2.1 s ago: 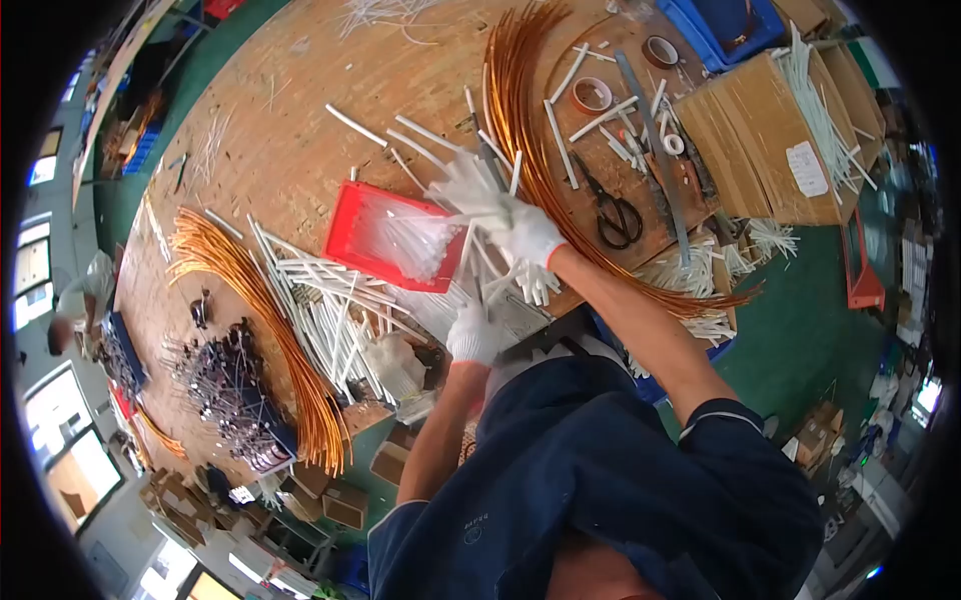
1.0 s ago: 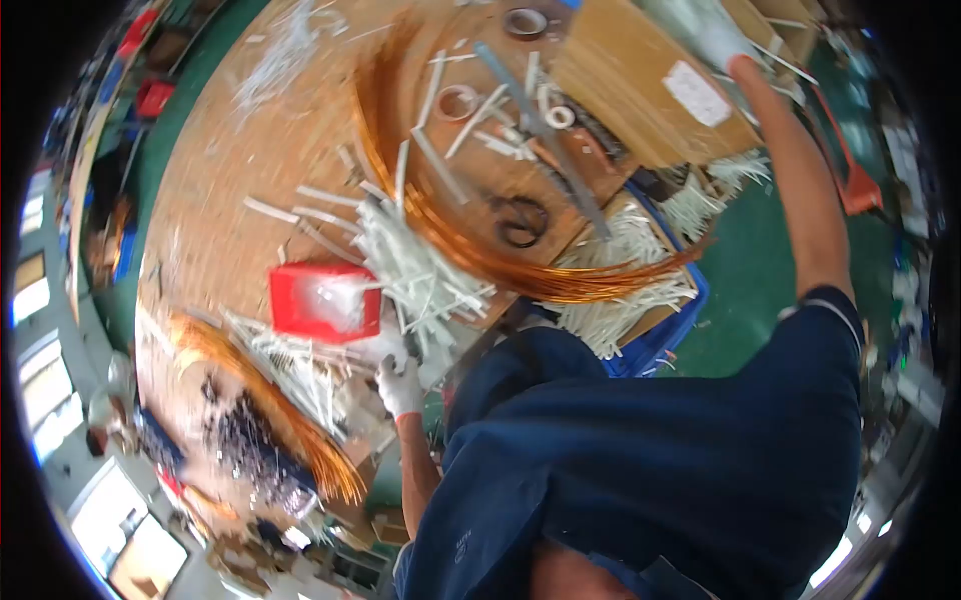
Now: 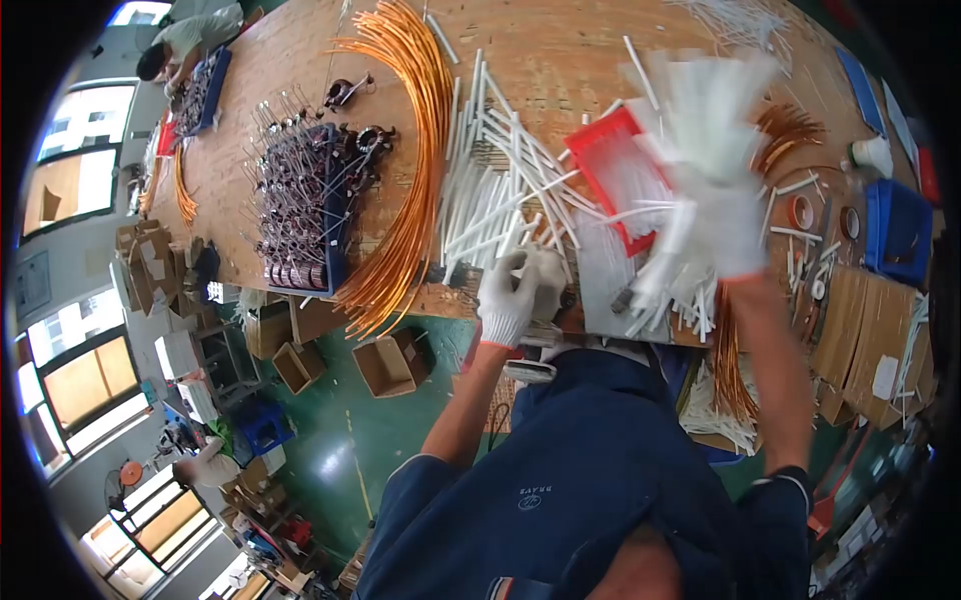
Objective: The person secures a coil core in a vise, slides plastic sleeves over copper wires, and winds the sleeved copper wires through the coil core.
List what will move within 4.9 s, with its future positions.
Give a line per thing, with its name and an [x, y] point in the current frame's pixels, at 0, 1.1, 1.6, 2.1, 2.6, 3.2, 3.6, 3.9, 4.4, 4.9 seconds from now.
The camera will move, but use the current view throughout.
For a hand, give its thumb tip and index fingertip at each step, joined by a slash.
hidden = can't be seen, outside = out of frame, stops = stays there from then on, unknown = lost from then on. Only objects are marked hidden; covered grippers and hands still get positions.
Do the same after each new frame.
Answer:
wound toroidal coil core: [372, 142] [372, 142] [379, 141] [387, 211] [532, 338] [531, 349] [529, 357] stops
metal vise handle: hidden hidden [529, 379] [536, 375] [530, 374] [523, 419] [531, 373] stops
cloth-wrapped sliding vise jaw: [529, 371] [529, 371] [529, 371] [529, 371] [532, 370] [526, 418] [537, 365] [530, 367] stops
large bunch of white sleeves: [703, 135] [486, 219] stops
left hand: [530, 269]/[521, 258] [405, 197]/[392, 191] [387, 159]/[367, 145] [396, 243]/[376, 217] [531, 355]/[528, 331] [530, 359]/[529, 342] [526, 367]/[522, 343] [499, 345]/[509, 333] [431, 283]/[450, 276] [437, 200]/[421, 188]
right hand: [694, 180]/[690, 165] [501, 326]/[509, 318] [611, 404]/[599, 400] [554, 376]/[550, 373] [491, 391]/[494, 385] [516, 395]/[517, 385] [527, 359]/[539, 347] [558, 363]/[570, 351] [589, 372]/[594, 367] [601, 335]/[601, 333]

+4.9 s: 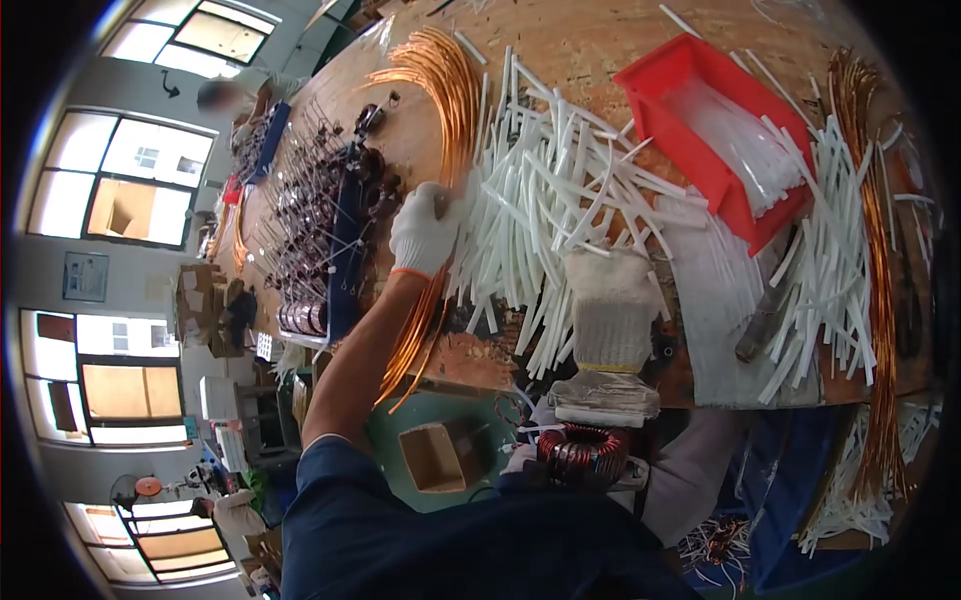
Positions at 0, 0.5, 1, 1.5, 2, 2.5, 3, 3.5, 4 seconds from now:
long copper wire: [437, 225] [352, 307] [432, 547] [542, 524] [549, 543] [546, 543] [541, 543] [532, 550] [587, 582]
white plastic sleeve: hidden hidden hidden hidden [436, 337] [496, 509] [506, 522] [466, 513] [529, 490]
left hand: [459, 207]/[440, 196] [331, 187]/[335, 183] outside [476, 484]/[475, 479] [432, 356]/[429, 359] [490, 517]/[504, 494] [506, 530]/[522, 520] [510, 536]/[514, 529] [565, 574]/[571, 569]
right hand: [705, 421]/[705, 418] [732, 474]/[729, 473] outside [562, 561]/[568, 549] [587, 573]/[581, 561] [580, 563]/[567, 552] [570, 560]/[559, 550] [539, 562]/[540, 547] [594, 584]/[592, 574]

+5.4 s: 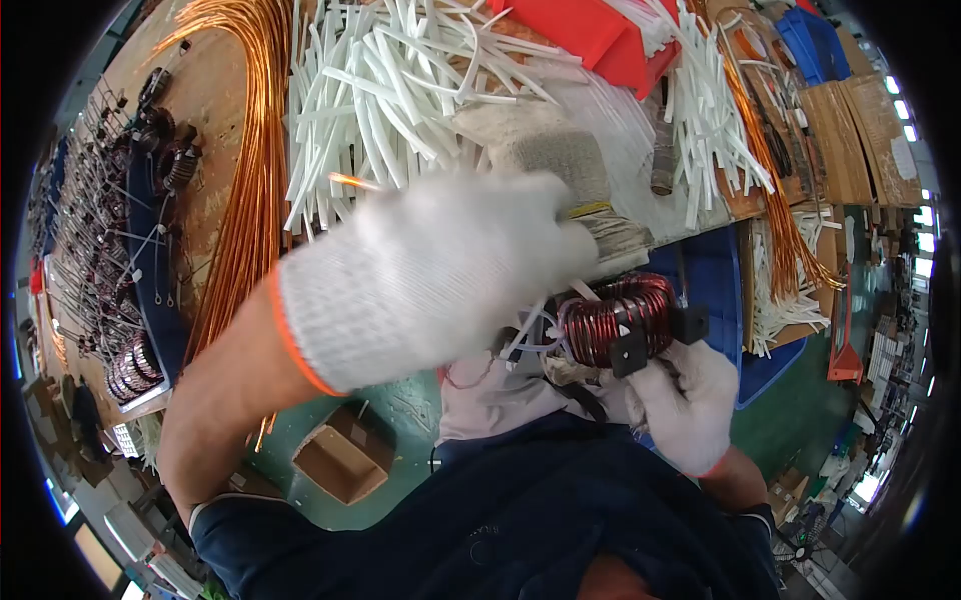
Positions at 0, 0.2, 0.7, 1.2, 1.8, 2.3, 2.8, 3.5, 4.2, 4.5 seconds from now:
long copper wire: [583, 291] [564, 277] [569, 283] [584, 309] [627, 362] [613, 366] [609, 361] [596, 353] [683, 224] [674, 223]
white plastic sleeve: [488, 225] [504, 237] [478, 229] [497, 371] [448, 344] [538, 333] [528, 319] [440, 348] hidden hidden
left hand: [490, 258]/[557, 251] [391, 161]/[428, 146] [489, 249]/[524, 235] [525, 352]/[518, 338] [498, 320]/[511, 330] [512, 391]/[498, 336] [539, 342]/[493, 297] [605, 370]/[599, 282] [588, 284]/[584, 290] [583, 272]/[587, 282]
right hand: [634, 361]/[622, 347] [639, 360]/[625, 347] [647, 358]/[631, 350] [650, 375]/[642, 383] [633, 401]/[618, 404] [620, 392]/[606, 389] [616, 415]/[605, 407] [564, 378]/[578, 357] [586, 156]/[583, 123] [640, 182]/[643, 161]

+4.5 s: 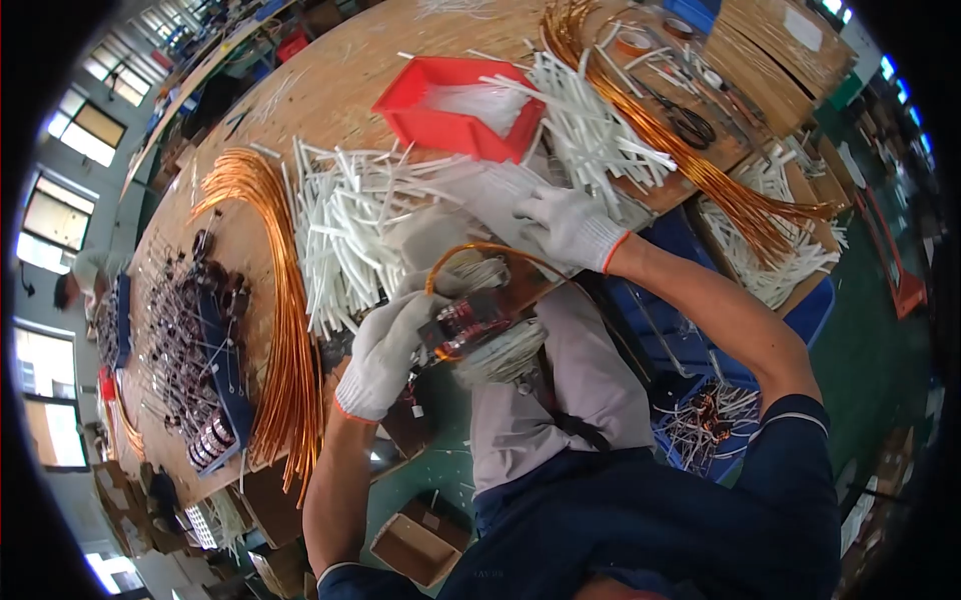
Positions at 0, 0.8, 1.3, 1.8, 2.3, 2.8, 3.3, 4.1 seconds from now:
long copper wire: [495, 247] [514, 251] [414, 134] [426, 144] [447, 251] [591, 88] [497, 366] [452, 304]
white-tipped hook tool: hidden [591, 184] [602, 403] [517, 350] [578, 436] [592, 474] [574, 447] [517, 400]
left hand: [421, 301]/[454, 310] [426, 293]/[447, 293] [422, 156]/[422, 167] [417, 119]/[434, 137] [452, 246]/[436, 193] [411, 173]/[432, 250] [432, 224]/[428, 212] [470, 183]/[454, 204]
right hand: [530, 227]/[528, 211] [619, 201]/[616, 178] [625, 436]/[606, 409] [526, 408]/[519, 355] [602, 504]/[598, 461] [611, 537]/[596, 497] [607, 505]/[585, 463] [546, 459]/[522, 410]

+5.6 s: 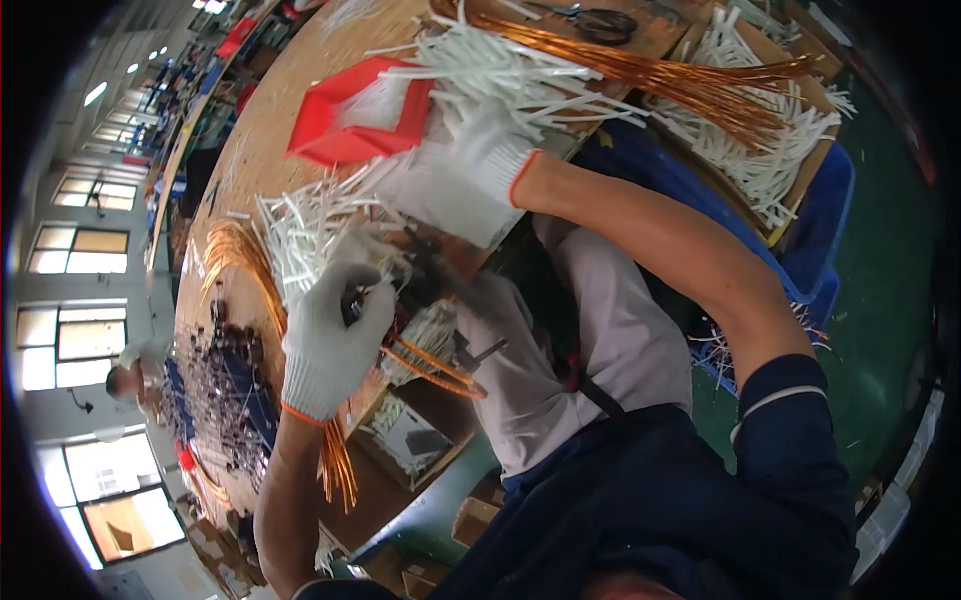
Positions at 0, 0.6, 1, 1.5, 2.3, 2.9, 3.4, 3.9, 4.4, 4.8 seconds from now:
long copper wire: [435, 372] [435, 372] [435, 372] [426, 362] [473, 371] [577, 412] [578, 400] [581, 399] [575, 395] [544, 388]
white plastic sleeve: hidden [620, 197] [576, 256] [471, 386] [705, 458] [719, 451] [701, 416] [700, 416] [685, 414] [654, 403]
white-tipped hook tool: [488, 262] [566, 284] hidden hidden hidden hidden hidden hidden hidden hidden
left hand: [380, 290]/[374, 282] [381, 291]/[377, 283] [382, 290]/[381, 286] [381, 288]/[379, 283] [629, 429]/[637, 415] [643, 429]/[646, 424] [649, 413]/[645, 401] [653, 412]/[648, 403] [652, 409]/[649, 399] [634, 398]/[636, 387]
right hand: [459, 147]/[451, 126] [636, 107]/[631, 110] [601, 242]/[599, 236] [440, 397]/[438, 370] [671, 443]/[673, 432] [692, 446]/[701, 418] [693, 428]/[699, 403] [693, 425]/[703, 410] [680, 425]/[689, 407] [662, 414]/[666, 393]

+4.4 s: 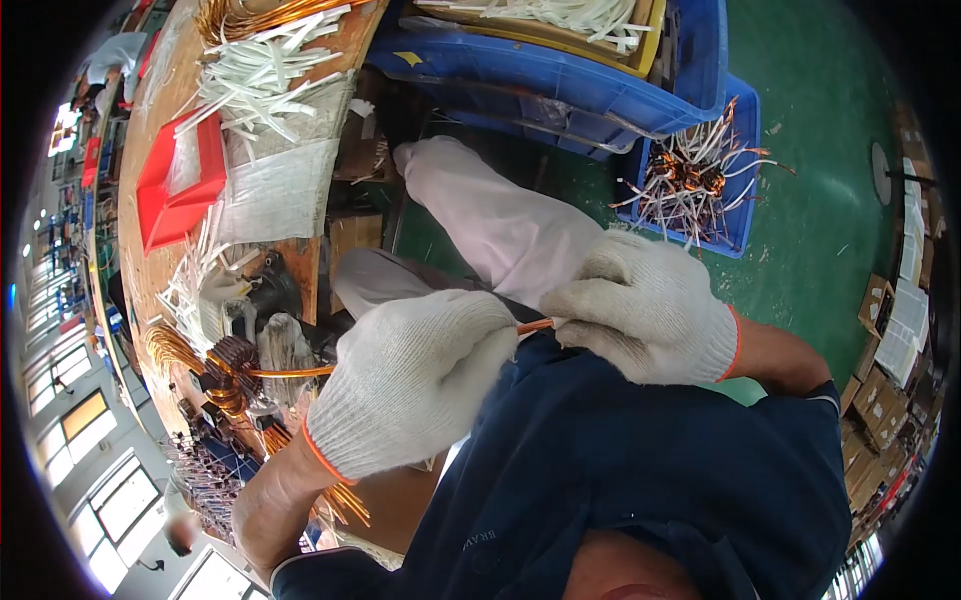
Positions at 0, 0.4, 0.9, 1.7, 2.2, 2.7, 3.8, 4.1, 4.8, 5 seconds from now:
wound toroidal coil core: [231, 374] [231, 374] [231, 374] [226, 352] [223, 363] [218, 368] [223, 385] [227, 382] [233, 379] [239, 381]
long copper wire: [413, 354] [379, 361] [393, 345] [274, 357] [248, 254] [246, 246] [254, 373] [257, 370] stops
white plastic sleeve: [562, 322] [513, 323] [467, 338] [257, 374] [231, 269] [231, 259] [192, 287] [199, 289] [208, 294] [217, 303]
metal vise handle: [362, 338] [362, 338] [362, 338] [362, 338] [362, 338] [314, 394] [315, 442] [338, 399] [310, 422] [300, 430]
cloth-wrapped sliding vise jaw: [284, 357] [284, 357] [284, 357] [284, 357] [284, 357] [280, 364] [285, 367] [306, 342] [265, 408] [277, 382]
left hand: [498, 338]/[497, 324] [467, 334]/[473, 317] [346, 387]/[348, 365] [211, 340]/[217, 331] [247, 357]/[209, 349] [235, 358]/[201, 355] [220, 385]/[221, 361] [224, 382]/[228, 359] [229, 373]/[229, 350] [233, 373]/[230, 345]
right hand: [564, 338]/[560, 313] [533, 332]/[523, 306] [474, 347]/[466, 338] [276, 373]/[280, 362] [291, 289]/[288, 288] [322, 401]/[312, 371] [335, 426]/[317, 408] [333, 314]/[330, 324] [316, 414]/[300, 411] [309, 423]/[296, 419]

